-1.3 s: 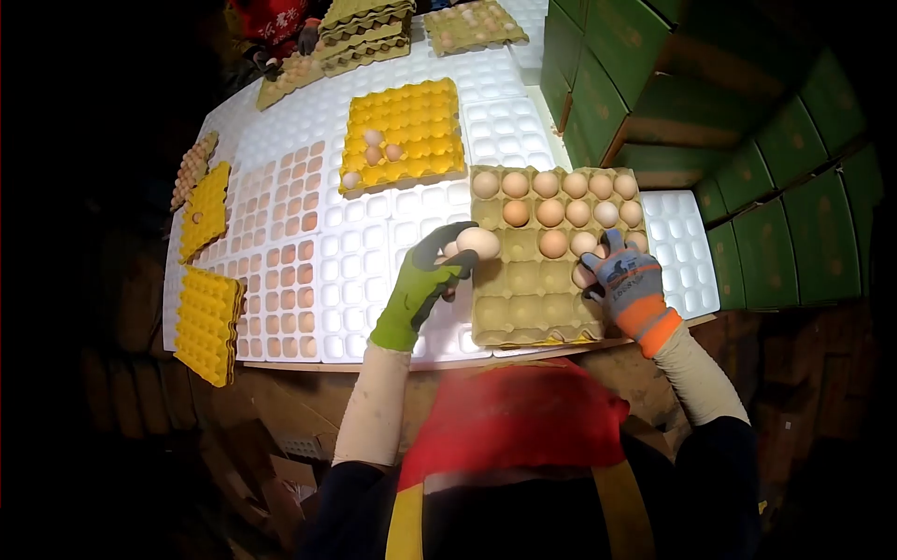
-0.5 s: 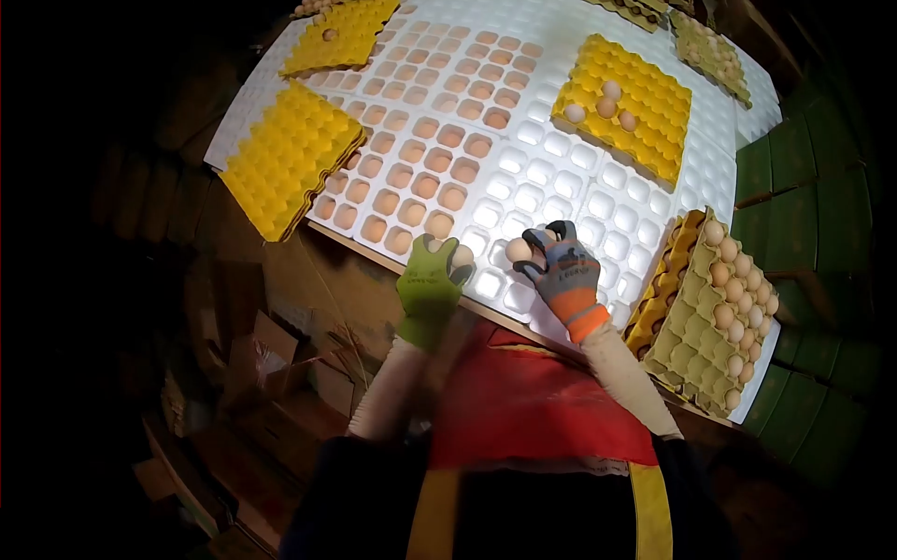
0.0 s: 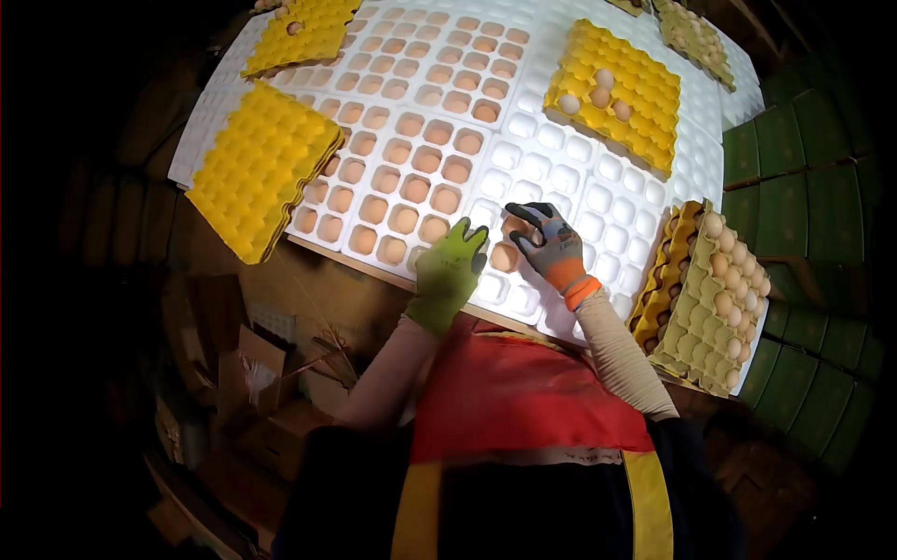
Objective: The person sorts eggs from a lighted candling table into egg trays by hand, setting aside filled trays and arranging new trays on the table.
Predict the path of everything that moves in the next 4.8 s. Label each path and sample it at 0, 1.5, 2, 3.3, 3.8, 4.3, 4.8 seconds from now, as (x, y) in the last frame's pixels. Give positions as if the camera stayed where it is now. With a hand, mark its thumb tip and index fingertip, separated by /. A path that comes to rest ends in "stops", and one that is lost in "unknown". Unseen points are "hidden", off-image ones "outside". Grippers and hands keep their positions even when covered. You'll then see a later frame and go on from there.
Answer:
handful of brown eggs: (719, 232) (719, 232) (731, 227) (489, 237) hidden hidden hidden
handful of brown eggs: hidden (743, 282) (740, 260) (551, 254) hidden hidden hidden
left hand: (479, 253)/(485, 229) (724, 245)/(734, 225) (741, 255)/(752, 234) (504, 244)/(509, 214) (546, 205)/(564, 181) (591, 197)/(599, 178) (739, 366)/(751, 353)
right hand: (515, 238)/(517, 216) (741, 294)/(748, 272) (741, 271)/(745, 249) (544, 265)/(552, 242) (545, 218)/(551, 201) (683, 316)/(701, 297) (754, 393)/(751, 386)

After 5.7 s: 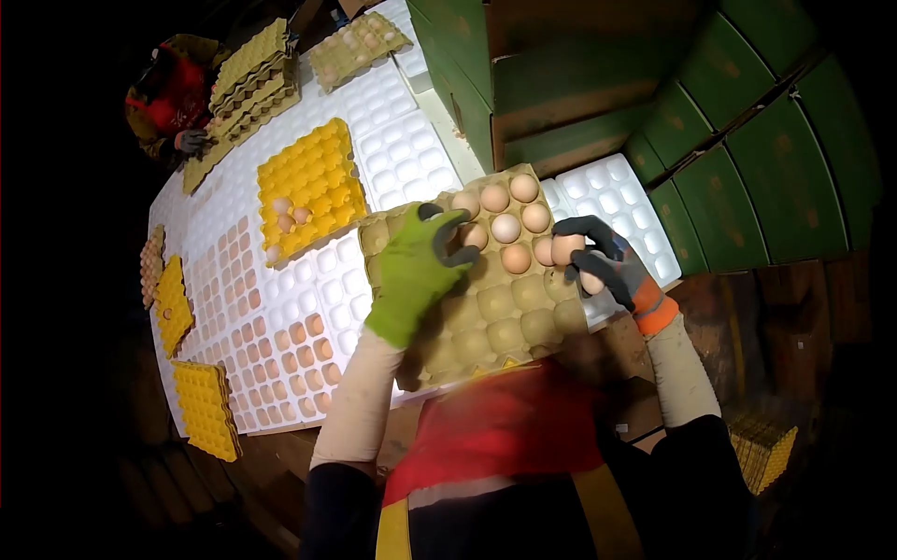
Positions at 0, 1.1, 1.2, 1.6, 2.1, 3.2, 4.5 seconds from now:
handful of brown eggs: (462, 235) (269, 320) (264, 319) (245, 312) (246, 306) hidden (255, 294)
handful of brown eggs: (575, 258) (290, 304) (295, 299) (310, 310) (344, 303) (313, 242) (303, 281)
left hand: (468, 251)/(464, 213) (277, 319)/(272, 305) (283, 317)/(280, 304) (258, 315)/(250, 296) (254, 306)/(255, 296) (272, 301)/(269, 288) (268, 340)/(264, 329)
right hand: (576, 253)/(560, 234) (297, 310)/(295, 289) (300, 306)/(298, 288) (308, 303)/(309, 290) (335, 317)/(345, 284) (306, 230)/(312, 221) (300, 272)/(292, 293)

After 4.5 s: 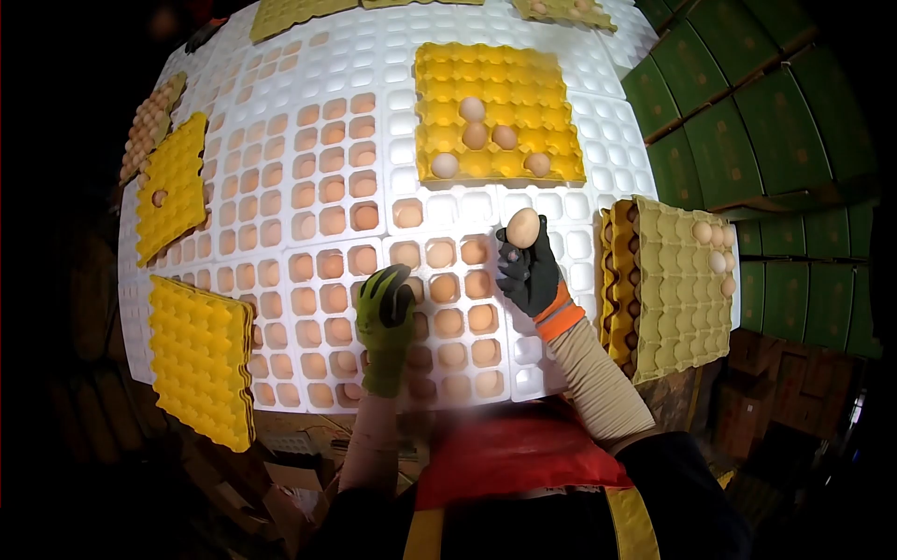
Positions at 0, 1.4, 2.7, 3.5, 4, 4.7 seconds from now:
yellow plastic egg tray: (496, 115) (496, 115) (346, 123) (274, 186) stops
handful of brown eggs: (523, 228) (525, 163) (387, 199) (274, 249) stops
white egg: (718, 262) (718, 262) (718, 262) (718, 262) (718, 262) (723, 236)
handful of brown eggs: hidden hidden hidden (730, 242) (750, 248) (759, 262)
handful of brown eggs: hidden hidden hidden (757, 287) (745, 289) (772, 265)
left hand: (402, 291)/(404, 273) (424, 285)/(426, 270) (277, 219)/(272, 201) (340, 251)/(337, 226) (723, 253)/(739, 227) (752, 244)/(739, 230)
right hand: (536, 217)/(517, 241) (552, 236)/(561, 215) (450, 169)/(447, 162) (517, 393)/(507, 386) (738, 299)/(746, 284) (765, 265)/(758, 240)

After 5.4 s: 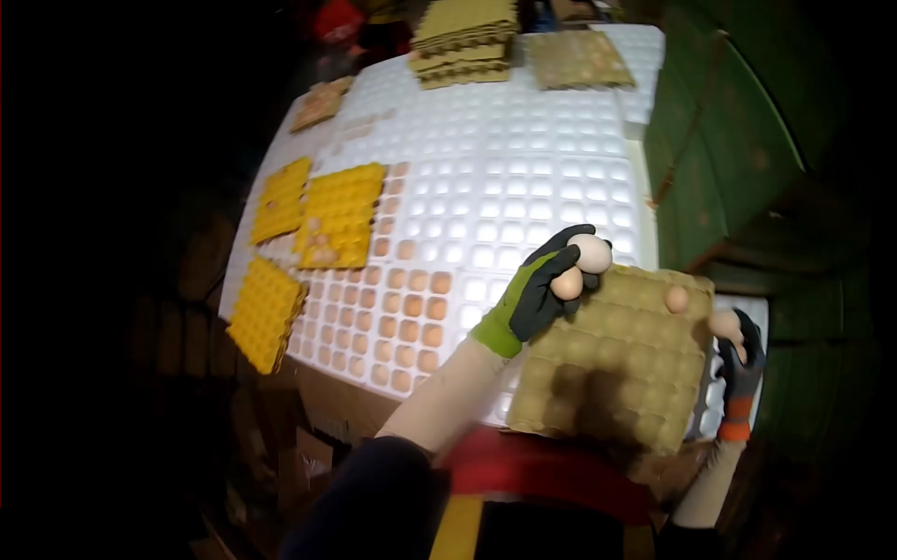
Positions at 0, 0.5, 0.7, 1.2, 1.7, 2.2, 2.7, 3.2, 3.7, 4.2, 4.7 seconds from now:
white egg: (589, 253) (325, 225) (328, 215) (338, 221) stops
handful of brown eggs: (566, 283) hidden hidden hidden (609, 292) (405, 249) hidden hidden hidden hidden hidden
handful of brown eggs: (727, 329) (714, 362) (718, 367) (700, 372) (695, 362) (435, 261) (416, 223) hidden hidden hidden hidden
pair of brown eggs: hidden hidden hidden (316, 240) (316, 240) (316, 240) (316, 240) (316, 240) (307, 236) (299, 232) (292, 327)
left hand: (568, 258)/(583, 238) (327, 224)/(324, 220) (323, 213)/(320, 210) (574, 266)/(584, 248) (599, 289)/(623, 280) (415, 254)/(407, 238) (414, 226)/(415, 211) (310, 248)/(305, 238) (320, 236)/(311, 231) (302, 239)/(298, 237) (300, 337)/(293, 315)
right hand: (725, 342)/(734, 320) (712, 381)/(724, 362) (719, 394)/(728, 377) (701, 385)/(712, 363) (693, 375)/(700, 349) (442, 277)/(454, 251) (419, 229)/(424, 213) (430, 228)/(428, 222) (431, 229)/(430, 224) (434, 230)/(431, 223) (419, 231)/(418, 226)

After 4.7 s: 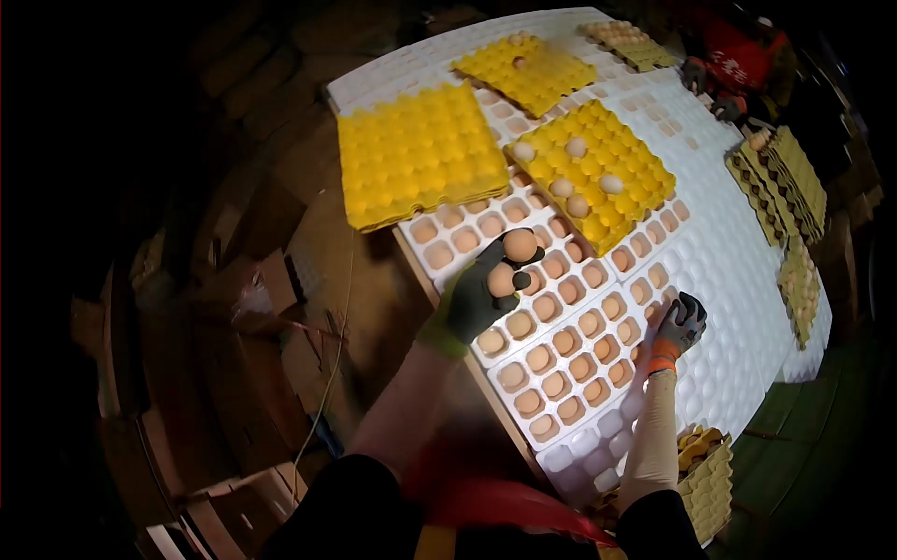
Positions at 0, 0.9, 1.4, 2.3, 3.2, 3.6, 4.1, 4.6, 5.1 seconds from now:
olive cardboard egg tray: (708, 490) (708, 490) (708, 490) (708, 490) (708, 490) (708, 490) (708, 490) (674, 507) (509, 151)
pair of brown eggs: (512, 262) (411, 426) (425, 410) (421, 426) (587, 227) (586, 180) (590, 188) stops
left hand: (518, 290)/(524, 246) (408, 429)/(407, 425) (425, 423)/(418, 416) (413, 422)/(425, 416) (402, 398)/(416, 381) (419, 340)/(436, 334) (534, 336)/(547, 340) (660, 508)/(671, 471) (396, 168)/(397, 153)
right hand: (676, 302)/(678, 297) (404, 416)/(401, 411) (420, 403)/(421, 400) (412, 431)/(413, 415) (576, 236)/(593, 222) (596, 173)/(609, 175) (635, 420)/(651, 398) outside (680, 509)/(691, 490)

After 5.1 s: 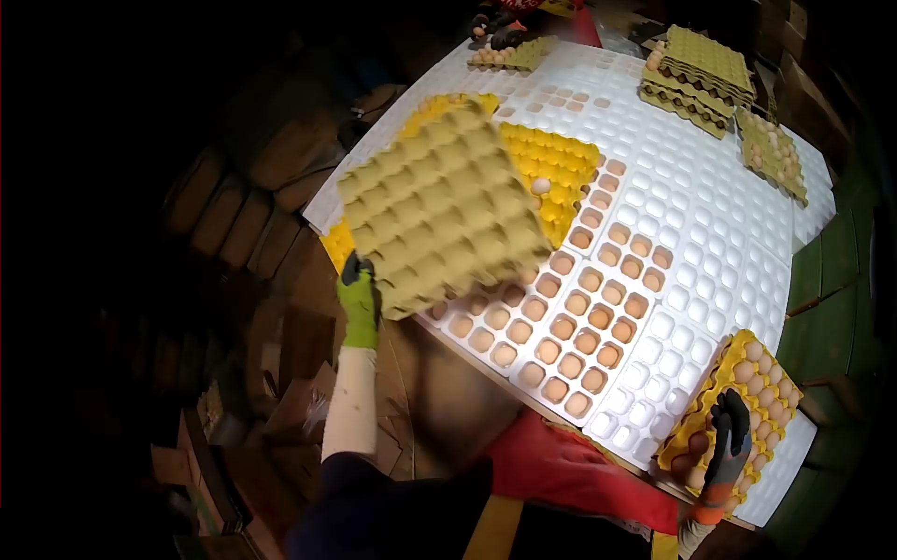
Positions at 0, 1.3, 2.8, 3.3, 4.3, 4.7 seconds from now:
olive cardboard egg tray: (440, 210) (387, 238) stops
handful of brown eggs: hidden hidden (698, 356) (656, 240) hidden hidden
handful of brown eggs: hidden (711, 485) (764, 371) (719, 274) hidden hidden
left hand: (368, 261)/(366, 250) (676, 479)/(698, 467) (701, 370)/(701, 347) (662, 248)/(657, 230) (668, 208)/(676, 190) (736, 296)/(749, 284)
right hand: (725, 418)/(729, 395) (702, 495)/(722, 478) (765, 382)/(762, 366) (711, 275)/(720, 265) (677, 200)/(677, 192) (784, 366)/(789, 359)

